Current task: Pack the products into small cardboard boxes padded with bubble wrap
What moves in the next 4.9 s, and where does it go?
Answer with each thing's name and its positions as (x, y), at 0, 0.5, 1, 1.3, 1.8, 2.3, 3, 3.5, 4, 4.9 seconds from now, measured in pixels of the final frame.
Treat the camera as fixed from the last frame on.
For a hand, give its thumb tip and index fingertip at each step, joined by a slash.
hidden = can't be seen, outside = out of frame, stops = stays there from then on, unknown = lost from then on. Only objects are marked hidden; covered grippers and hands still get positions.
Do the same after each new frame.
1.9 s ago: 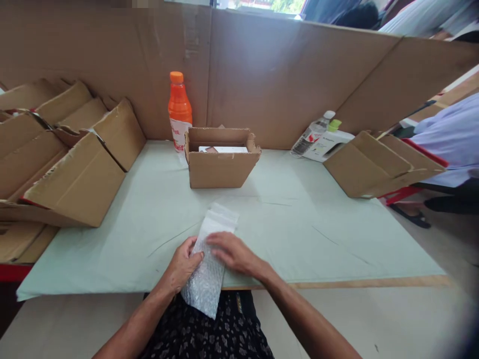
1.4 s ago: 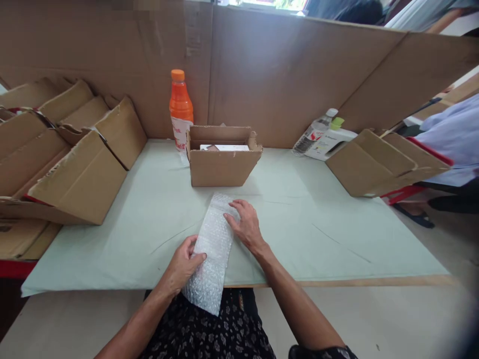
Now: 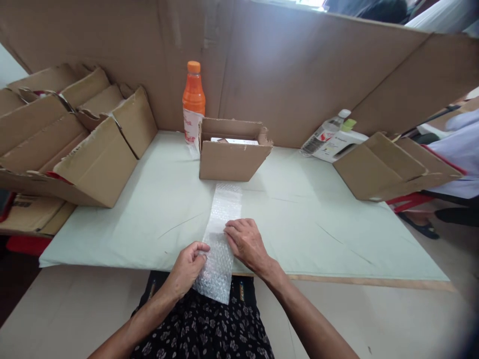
bubble wrap strip: (219, 242) (219, 243) (227, 217) (228, 212) (224, 228) (222, 229) (214, 230) (221, 219) (223, 125) (212, 141)
left hand: (210, 256)/(209, 251) (210, 260)/(209, 254) (209, 217)/(211, 220) (213, 228)/(210, 218) (212, 240)/(216, 230) (212, 236)/(216, 224) (216, 229)/(212, 222) (217, 217)/(217, 212) (211, 147)/(214, 144) (209, 155)/(203, 136)
right hand: (226, 233)/(223, 235) (224, 240)/(222, 244) (257, 250)/(252, 240) (229, 246)/(223, 232) (236, 247)/(230, 237) (234, 239)/(228, 229) (219, 236)/(217, 232) (231, 226)/(228, 213) (229, 121)/(226, 119) (211, 138)/(212, 140)

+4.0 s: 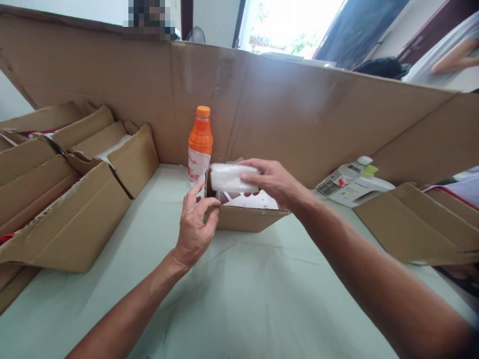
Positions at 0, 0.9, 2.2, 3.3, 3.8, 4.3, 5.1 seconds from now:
bubble wrap strip: (232, 178) (217, 191) hidden hidden hidden hidden hidden
cardboard box with white carton: (245, 209) (242, 206) (158, 190) (154, 165) (148, 164) stops
cardboard box with red snack bags: (419, 225) (419, 225) (419, 225) (419, 225) (419, 225) (432, 230) (257, 270)
left hand: (216, 205)/(220, 201) (213, 213)/(207, 191) (155, 228)/(134, 210) (162, 203)/(159, 192) (161, 207)/(149, 200) (188, 268)/(185, 254) (214, 299)/(199, 257)
right hand: (240, 177)/(235, 171) (216, 189)/(217, 189) (175, 198)/(179, 181) (168, 194)/(166, 184) (219, 222)/(212, 213) (455, 221)/(470, 236) (356, 341)/(343, 299)

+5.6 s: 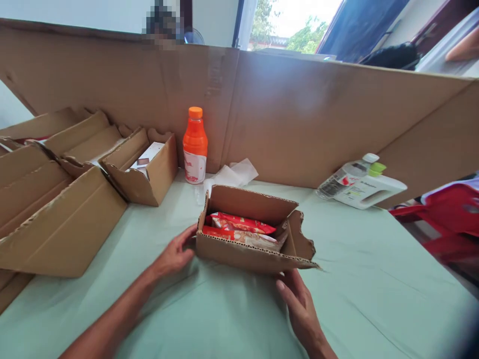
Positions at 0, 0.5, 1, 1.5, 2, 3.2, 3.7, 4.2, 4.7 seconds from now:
cardboard box with red snack bags: (251, 234) (252, 236) (249, 236) (238, 200) stops
bubble wrap strip: (204, 193) (205, 225) (208, 274) (214, 240) (219, 298) (219, 311) (216, 315) (214, 314) (215, 298)
right hand: (280, 280)/(274, 263) (277, 278)/(274, 272) (260, 269)/(265, 256) (263, 241)/(268, 225) (235, 276)/(240, 262) (227, 239)/(225, 233) (211, 285)/(211, 263) outside (226, 355)/(231, 325)

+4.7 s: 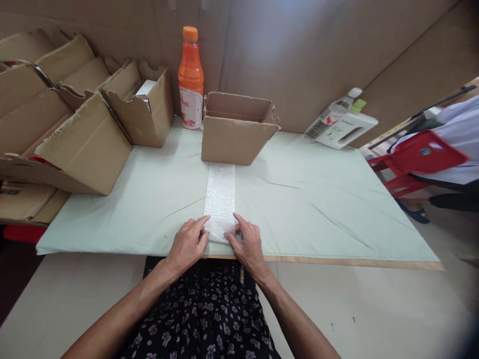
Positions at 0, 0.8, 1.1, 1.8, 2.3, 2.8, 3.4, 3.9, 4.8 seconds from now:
cardboard box with red snack bags: (237, 131) (237, 131) (237, 131) (237, 131) (237, 131) (237, 131) (242, 139) (235, 158) (263, 166)
bubble wrap strip: (219, 204) (215, 208) (214, 206) (216, 224) (221, 218) (230, 220) (313, 156) (222, 173) (256, 171)
left hand: (205, 231)/(209, 218) (207, 235)/(212, 233) (208, 228)/(210, 220) (205, 239)/(213, 227) (204, 224)/(200, 210) (217, 206)/(214, 185) (215, 149)/(225, 149) (203, 173)/(213, 172) (222, 185)/(211, 169)
right hand: (229, 229)/(232, 214) (235, 236)/(229, 232) (229, 238)/(221, 232) (227, 239)/(221, 231) (225, 229)/(222, 220) (237, 222)/(232, 222) (316, 162)/(316, 159) (237, 170)/(238, 174) (266, 184)/(268, 185)

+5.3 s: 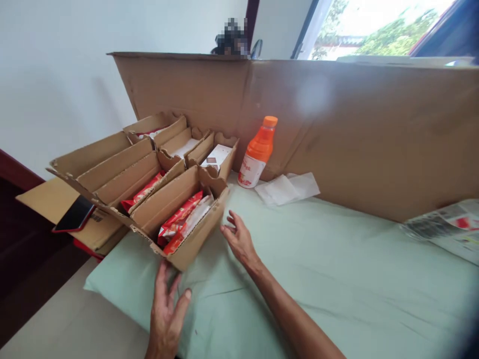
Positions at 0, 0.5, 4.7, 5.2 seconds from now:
cardboard box with red snack bags: (183, 217) (180, 205) stops
bubble wrap strip: hidden (101, 164) hidden (126, 150)
left hand: (181, 286)/(163, 262) (184, 275)/(173, 252) (199, 147)/(203, 150) (128, 164)/(137, 164)
right hand: (221, 230)/(223, 213) (201, 258)/(198, 234) (284, 171)/(280, 169) (171, 126)/(170, 127)

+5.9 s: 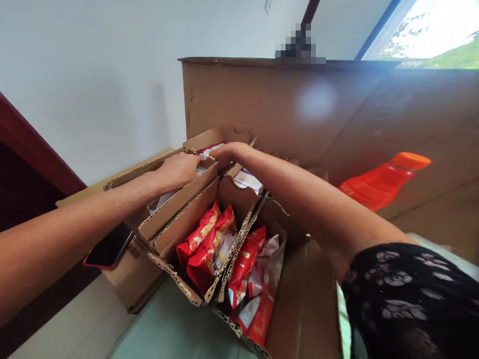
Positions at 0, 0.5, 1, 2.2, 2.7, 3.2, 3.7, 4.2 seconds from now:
cardboard box with red snack bags: (273, 284) (273, 284) (273, 284) (273, 284) (292, 332) outside outside outside
bubble wrap strip: (210, 153) (428, 122) hidden hidden hidden hidden hidden hidden
bubble wrap strip: (165, 201) (159, 194) outside outside outside outside hidden hidden
right hand: (215, 172)/(215, 173) (392, 176)/(385, 155) outside (382, 326)/(360, 303) outside outside outside outside

